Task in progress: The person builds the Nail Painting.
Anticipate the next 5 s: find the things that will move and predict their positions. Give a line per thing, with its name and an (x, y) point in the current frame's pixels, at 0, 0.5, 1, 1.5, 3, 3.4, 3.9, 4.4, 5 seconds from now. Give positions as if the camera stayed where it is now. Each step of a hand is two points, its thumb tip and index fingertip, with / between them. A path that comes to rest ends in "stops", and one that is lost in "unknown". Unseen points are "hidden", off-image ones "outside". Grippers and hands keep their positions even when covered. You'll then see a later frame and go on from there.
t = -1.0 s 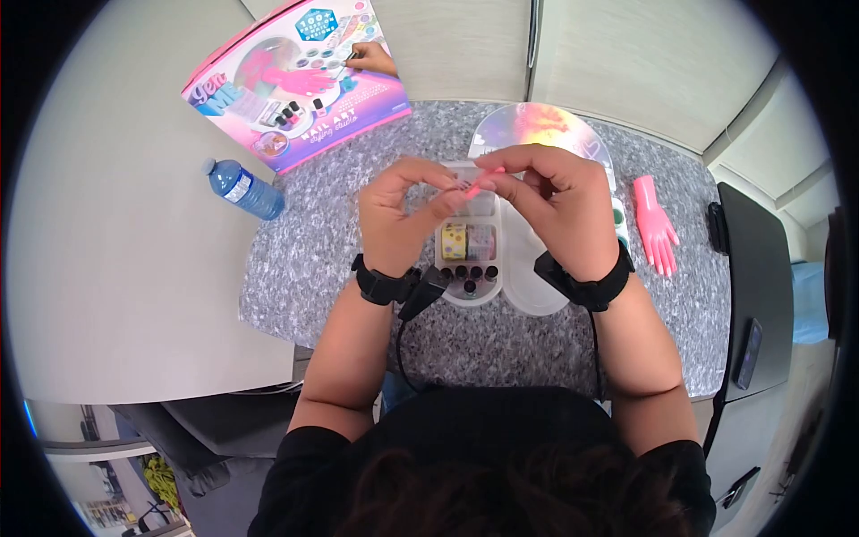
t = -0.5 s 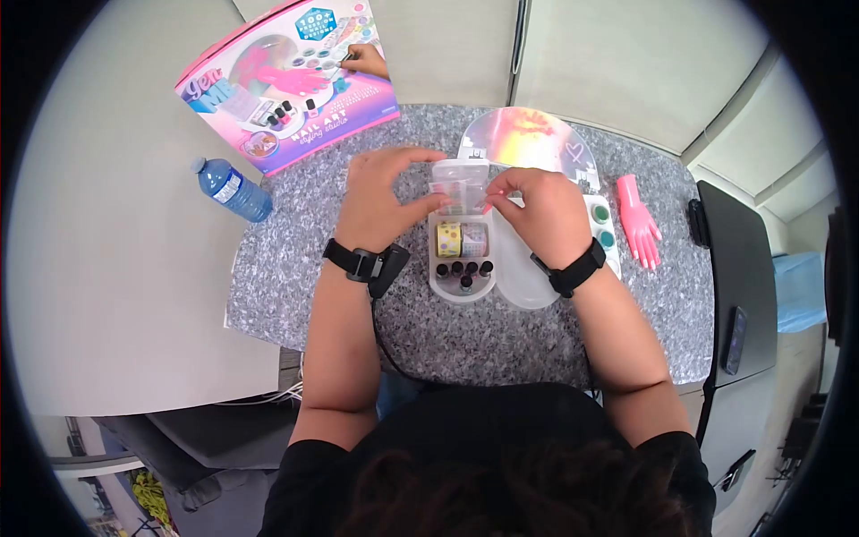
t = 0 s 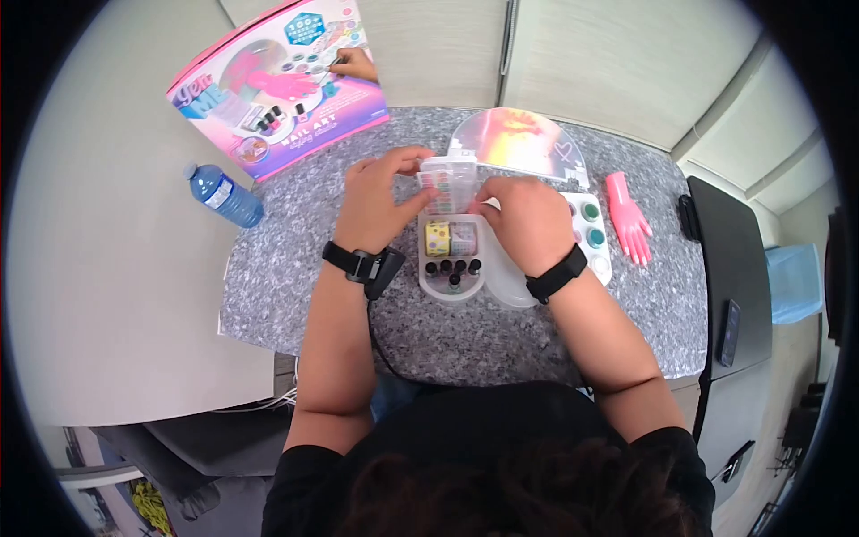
small pink nail tool: (474, 207) (535, 159) stops
pink practice hand: (627, 216) (627, 216) (629, 212) (638, 198) (574, 198) (607, 189) stops
holographic semicircular backdrop: (517, 144) (517, 144) (517, 144) (517, 144) (517, 144) (517, 144) (516, 136) (538, 120) (541, 138)
clear case of false nails: (448, 184) (511, 137) stops
left hand: (429, 189)/(425, 154) (443, 181)/(407, 120) (433, 181)/(411, 150) (430, 180)/(419, 174) (432, 173)/(428, 167) (420, 119)/(436, 135) (440, 132)/(445, 130) (450, 138)/(457, 126) (448, 143)/(459, 135)
right hand: (482, 208)/(490, 195) (535, 294)/(520, 225) (622, 228)/(641, 183) (643, 224)/(656, 197) (540, 227)/(558, 188) (649, 148)/(608, 154) (627, 154)/(598, 162) (617, 167)/(604, 160) (614, 174)/(601, 168)

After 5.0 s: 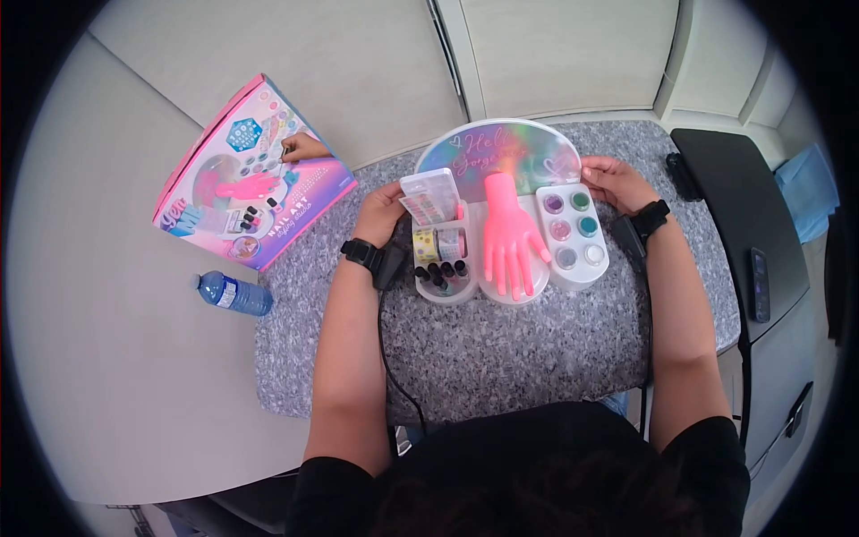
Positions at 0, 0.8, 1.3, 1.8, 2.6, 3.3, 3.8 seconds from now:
holographic semicircular backdrop: (499, 156) (475, 129) stops
white nail studio base: (511, 250) (511, 250) (497, 218) (492, 206) stops
left hand: (412, 192)/(421, 179) (395, 210)/(398, 209) (366, 202)/(389, 207) (364, 210)/(386, 205) (393, 227)/(392, 194) (383, 215)/(376, 200) (384, 213)/(376, 201)
right hand: (584, 165)/(571, 162) (598, 166)/(584, 170) (601, 170)/(578, 186) (592, 171)/(573, 180) (588, 193)/(577, 177) (583, 185)/(578, 175) (581, 187)/(576, 179)

